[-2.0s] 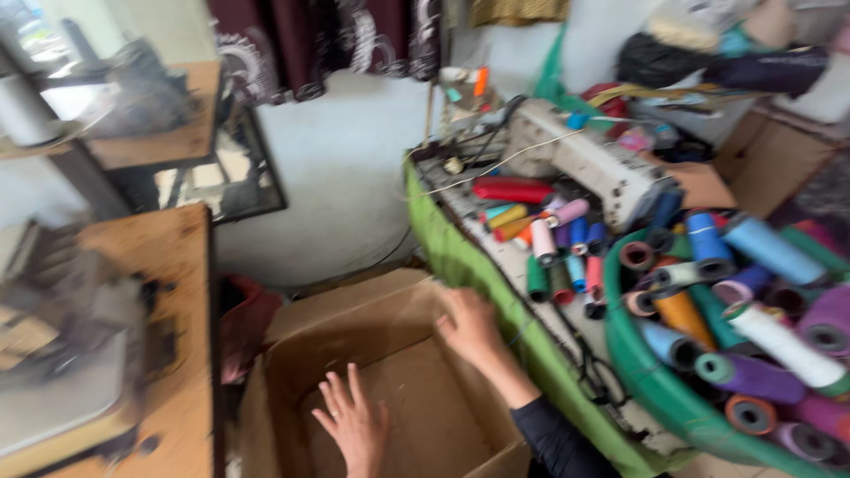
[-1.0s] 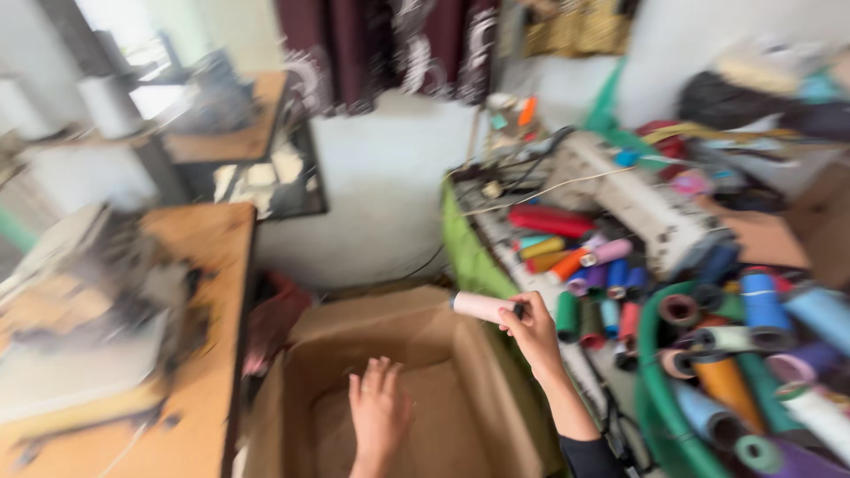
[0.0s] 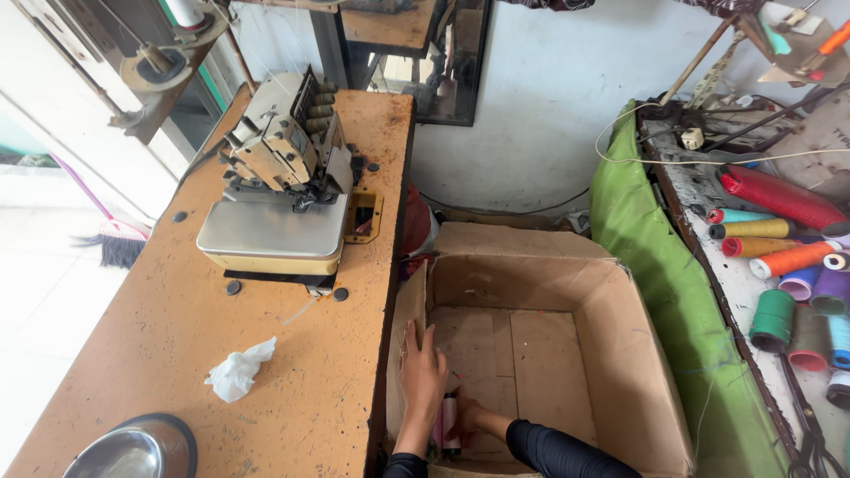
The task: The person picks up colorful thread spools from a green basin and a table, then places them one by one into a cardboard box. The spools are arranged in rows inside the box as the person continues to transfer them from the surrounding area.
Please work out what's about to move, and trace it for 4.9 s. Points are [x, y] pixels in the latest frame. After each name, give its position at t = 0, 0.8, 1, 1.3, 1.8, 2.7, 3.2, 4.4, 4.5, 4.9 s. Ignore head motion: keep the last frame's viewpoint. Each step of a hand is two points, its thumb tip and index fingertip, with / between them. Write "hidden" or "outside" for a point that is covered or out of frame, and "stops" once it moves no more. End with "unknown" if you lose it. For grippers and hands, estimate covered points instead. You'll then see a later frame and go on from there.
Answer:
green thread spool: [772, 320] [772, 320] [772, 320] [772, 320] [772, 318] [521, 380] [479, 357] [473, 406] [468, 414] [467, 418]
left hand: [435, 350]/[428, 326] [435, 357]/[425, 326] [444, 358]/[429, 315] [500, 346]/[487, 305] [549, 359]/[541, 317] [509, 371]/[524, 369] [473, 344]/[489, 364] [420, 356]/[424, 328] stops
right hand: [440, 443]/[452, 395] [471, 403]/[475, 363] [504, 358]/[519, 334] [692, 331]/[713, 300] [733, 346]/[754, 323] [595, 340]/[548, 318] [537, 375]/[547, 395] [456, 406]/[462, 368] [453, 419]/[460, 377] [457, 422]/[463, 386]

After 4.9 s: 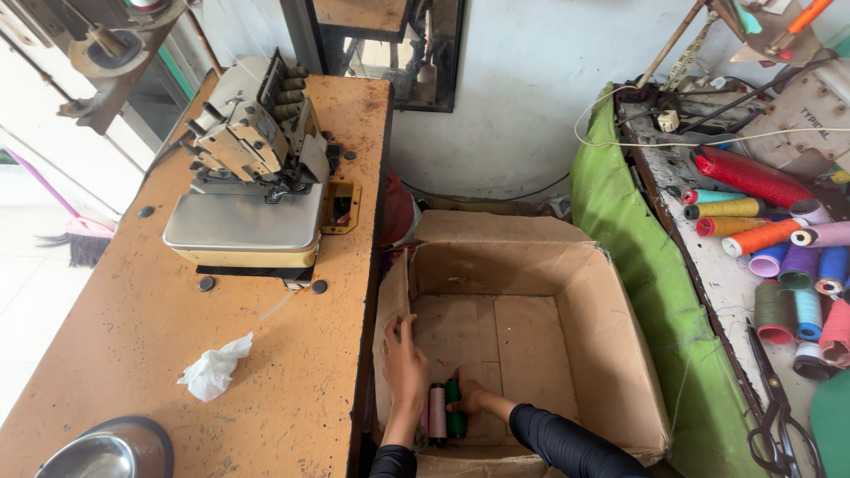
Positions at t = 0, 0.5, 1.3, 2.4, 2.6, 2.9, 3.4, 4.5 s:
olive thread spool with red core: [774, 313] [774, 313] [774, 313] [777, 315] [717, 296] [562, 319] [458, 345] [448, 361]
left hand: [411, 349]/[413, 316] [411, 352]/[414, 317] [404, 356]/[406, 323] [594, 376]/[594, 338] [605, 355]/[596, 331] [537, 308]/[544, 295] [440, 323]/[466, 318] [431, 344]/[454, 347]
right hand: [446, 412]/[451, 376] [477, 400]/[455, 382] [440, 412]/[450, 376] [763, 316]/[786, 312] [729, 316]/[748, 319] [579, 345]/[594, 336] [521, 344]/[521, 357] [497, 360]/[495, 365]

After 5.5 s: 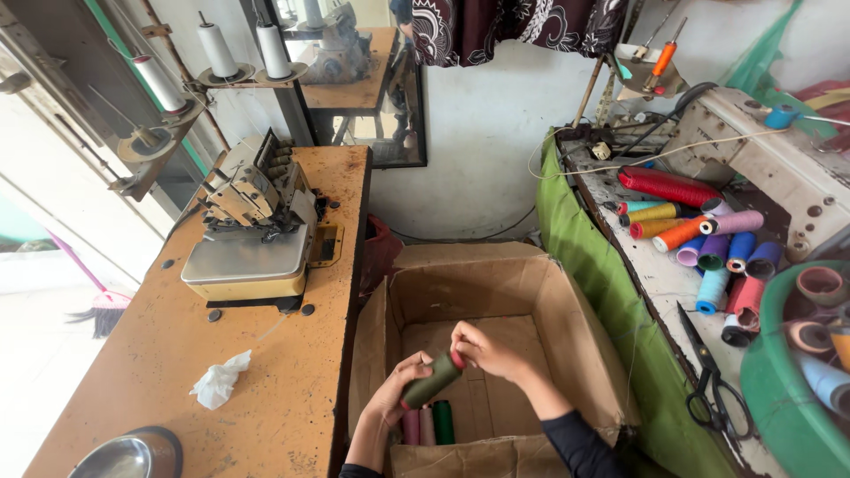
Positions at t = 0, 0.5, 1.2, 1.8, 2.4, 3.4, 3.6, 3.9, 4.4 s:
olive thread spool with red core: [432, 380] [423, 367] [443, 358] [456, 421] stops
pink thread spool with black core: [734, 223] [734, 223] [734, 223] [734, 223] [734, 223] [733, 232] [711, 210] [515, 297] [481, 381]
left hand: [429, 367]/[432, 370] [441, 371]/[427, 353] [455, 368]/[439, 356] [401, 356]/[389, 326] [410, 359]/[393, 328] [543, 351]/[538, 312] [540, 335]/[533, 302] [505, 300]/[498, 282] [410, 341]/[401, 316]
right hand: [456, 347]/[459, 350] [441, 361]/[451, 355] [465, 350]/[459, 352] [454, 428]/[453, 402] [441, 409]/[449, 379] [689, 244]/[706, 226] [678, 230]/[697, 223] [512, 320]/[528, 311] [465, 378]/[477, 351]

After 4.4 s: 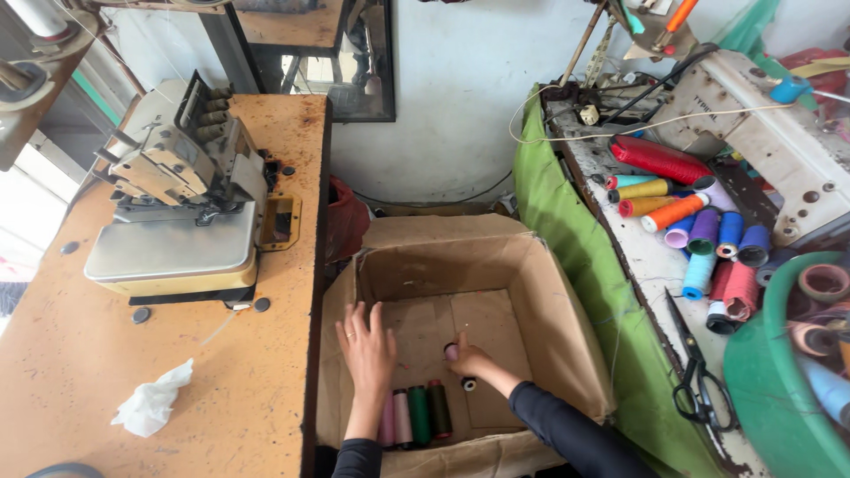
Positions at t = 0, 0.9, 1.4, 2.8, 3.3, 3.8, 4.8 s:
pink thread spool with black core: [460, 364] [456, 410] stops
orange thread spool: [675, 212] [675, 212] [675, 212] [620, 243] [467, 402] [469, 407] [509, 412]
left hand: [385, 331]/[374, 304] [376, 335]/[370, 307] [375, 335]/[368, 309] [477, 324]/[466, 292] [434, 348]/[421, 318] [437, 345]/[426, 316] [441, 342]/[431, 312]
right hand: [442, 359]/[454, 330] [456, 419]/[461, 373] [455, 420]/[451, 367] [614, 241]/[622, 241] [459, 380]/[468, 383] [452, 382]/[467, 386] [490, 378]/[487, 354]

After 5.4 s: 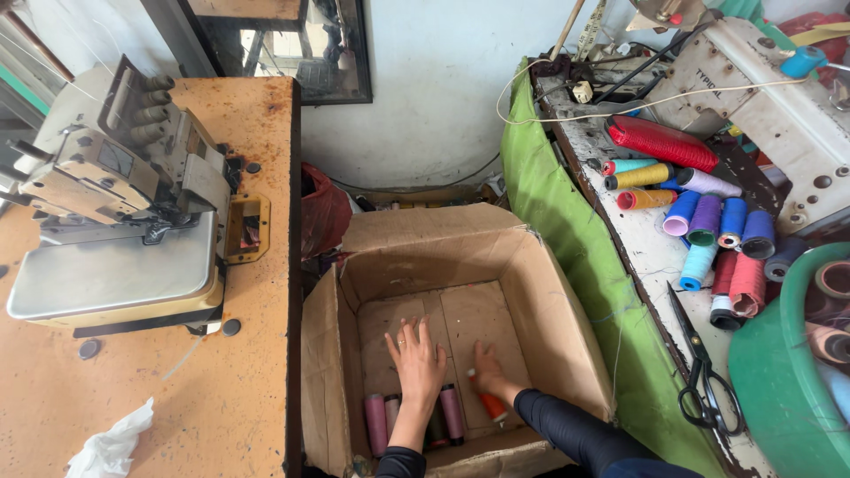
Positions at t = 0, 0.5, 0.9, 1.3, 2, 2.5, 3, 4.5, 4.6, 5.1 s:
orange thread spool: [489, 398] [469, 411] stops
purple thread spool with green core: [705, 219] [705, 219] [705, 219] [712, 207] [536, 299] [446, 343] [476, 366] hidden hidden [490, 404]
ochre thread spool with red core: [645, 199] [645, 199] [645, 199] [645, 199] [645, 199] [645, 199] [645, 199] [645, 196] [654, 192] [497, 321]
left hand: [436, 346]/[424, 316] [440, 350]/[426, 321] [499, 341]/[490, 306] [505, 337]/[496, 301] [451, 341]/[433, 312] [440, 342]/[439, 323] [440, 359]/[427, 343] [460, 343]/[449, 323] [460, 345]/[449, 325] [447, 353]/[436, 335]
right hand: [474, 386]/[478, 347] [466, 408]/[451, 369] [607, 244]/[626, 223] [673, 226]/[680, 210] [546, 249]/[539, 252] [445, 320]/[440, 310] [460, 353]/[470, 324] [619, 210]/[622, 195] [622, 206]/[640, 193] [499, 338]/[509, 328]

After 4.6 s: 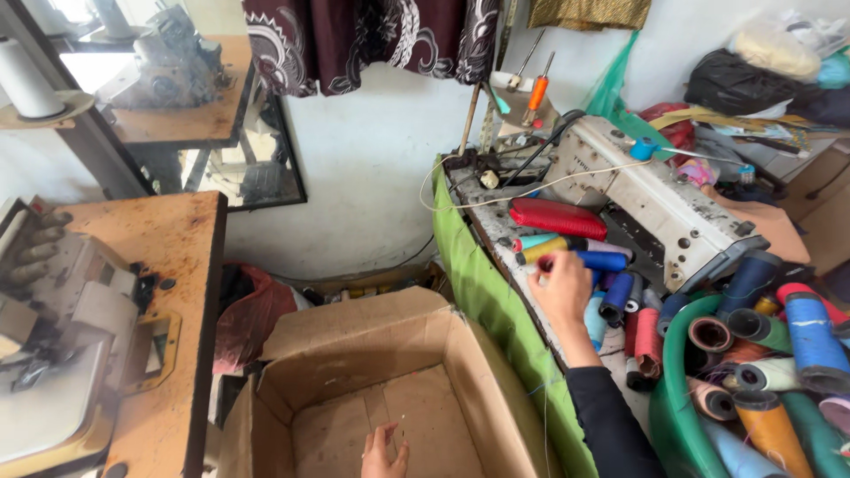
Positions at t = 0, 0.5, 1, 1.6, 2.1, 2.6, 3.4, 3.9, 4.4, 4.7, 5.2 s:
ochre thread spool with red core: [547, 264] [435, 408] outside outside outside outside outside outside outside hidden hidden
yellow thread spool with black core: [543, 248] [543, 248] [543, 248] [543, 248] [550, 245] [453, 369] [472, 476] outside outside hidden hidden
mint thread spool with red core: [534, 240] [534, 240] [534, 240] [534, 240] [534, 240] [534, 240] [534, 240] [534, 240] [534, 240] [552, 235] [529, 243]
left hand: [409, 437]/[396, 416] [392, 451]/[379, 432] [387, 458]/[373, 438] [399, 451]/[386, 422] [389, 438]/[374, 410] [386, 455]/[375, 432] [393, 454]/[383, 431] [393, 455]/[382, 432] [426, 440]/[415, 413] [454, 423]/[444, 388] [478, 366]/[469, 349]
right hand: [536, 274]/[547, 261] [448, 423]/[458, 410] outside/[453, 465] [502, 304]/[505, 286] [533, 259]/[530, 245] [465, 377]/[478, 362] outside/[477, 470] outside/[457, 454] [522, 292]/[528, 269] [539, 258]/[532, 226] [518, 269]/[520, 247]

